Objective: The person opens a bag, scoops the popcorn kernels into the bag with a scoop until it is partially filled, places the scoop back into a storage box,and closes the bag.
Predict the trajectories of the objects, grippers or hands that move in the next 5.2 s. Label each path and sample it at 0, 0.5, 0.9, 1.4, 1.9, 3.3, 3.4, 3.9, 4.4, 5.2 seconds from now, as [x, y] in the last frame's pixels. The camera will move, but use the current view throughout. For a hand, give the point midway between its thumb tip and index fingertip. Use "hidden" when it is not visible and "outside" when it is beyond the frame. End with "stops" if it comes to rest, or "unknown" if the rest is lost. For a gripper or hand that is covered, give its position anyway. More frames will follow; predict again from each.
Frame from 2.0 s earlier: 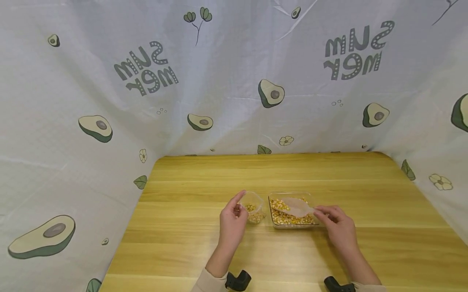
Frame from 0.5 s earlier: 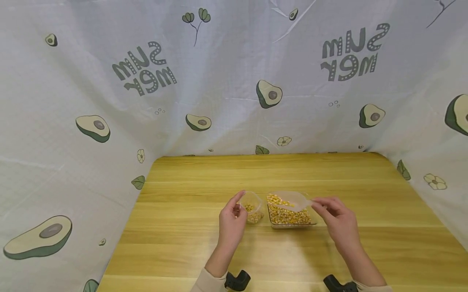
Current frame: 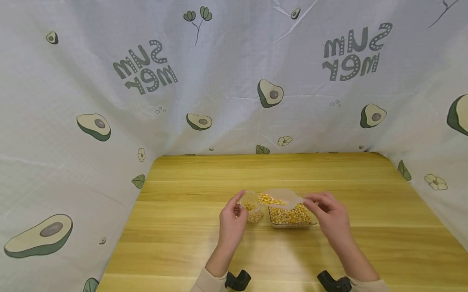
translucent plastic scoop: [281, 199] [273, 199] [269, 199] [268, 200] [268, 200] [273, 203] [274, 203] [292, 203] [299, 207] [307, 209]
right hand: [314, 201] [306, 200] [303, 199] [300, 197] [299, 199] [305, 207] [307, 207] [324, 207] [330, 211] [338, 212]

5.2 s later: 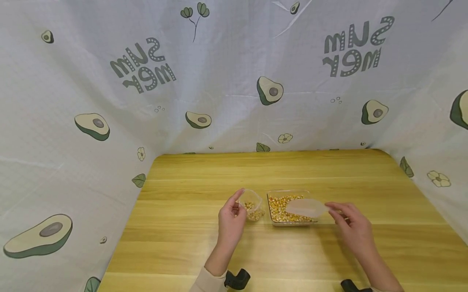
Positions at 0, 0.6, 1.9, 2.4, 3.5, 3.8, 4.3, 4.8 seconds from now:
translucent plastic scoop: [307, 208] [309, 208] [297, 210] [296, 210] [293, 207] stops
right hand: [338, 210] [338, 210] [323, 214] [323, 214] [321, 211] stops

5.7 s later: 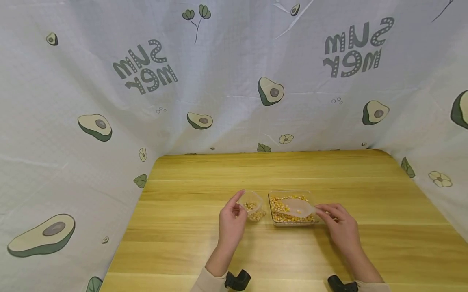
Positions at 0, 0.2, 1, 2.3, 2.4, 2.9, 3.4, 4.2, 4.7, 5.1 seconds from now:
translucent plastic scoop: [295, 208] [295, 207] [293, 201] [277, 197] [276, 197] [272, 197] [273, 197] [276, 200] [286, 203] [299, 208]
right hand: [327, 211] [327, 210] [325, 205] [309, 199] [309, 198] [305, 195] [304, 196] [308, 203] [319, 209] [332, 215]

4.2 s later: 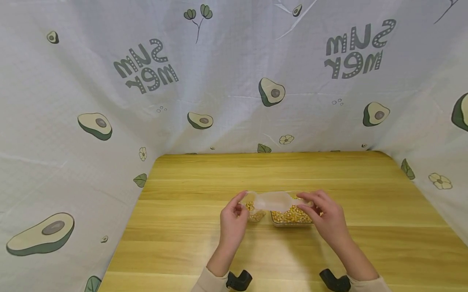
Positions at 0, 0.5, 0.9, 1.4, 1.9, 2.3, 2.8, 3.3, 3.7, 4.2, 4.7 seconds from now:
translucent plastic scoop: [276, 201] [286, 204] [299, 209] [303, 210] [306, 209] [310, 206] [312, 204] [306, 204] [302, 204] [298, 205] [296, 204]
right hand: [308, 204] [319, 210] [332, 216] [334, 216] [336, 212] [340, 210] [339, 207] [332, 208] [330, 208] [326, 209] [325, 206]

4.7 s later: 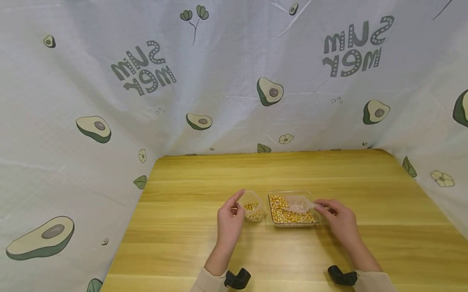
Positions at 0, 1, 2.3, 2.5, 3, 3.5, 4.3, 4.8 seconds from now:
translucent plastic scoop: [296, 204] [298, 205] [297, 201] [295, 200] [285, 198] [278, 198] [274, 198] [274, 199]
right hand: [325, 206] [328, 209] [329, 204] [327, 202] [317, 199] [311, 196] [304, 196] [305, 199]

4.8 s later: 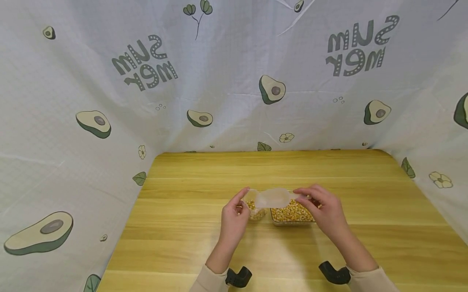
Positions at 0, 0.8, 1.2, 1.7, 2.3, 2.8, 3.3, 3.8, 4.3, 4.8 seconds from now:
translucent plastic scoop: [275, 198] [280, 200] [288, 200] [299, 206] [310, 208] [315, 208] [308, 209] [301, 210] [299, 210] [296, 209]
right hand: [306, 198] [313, 201] [322, 202] [331, 205] [342, 206] [346, 206] [337, 209] [329, 212] stops

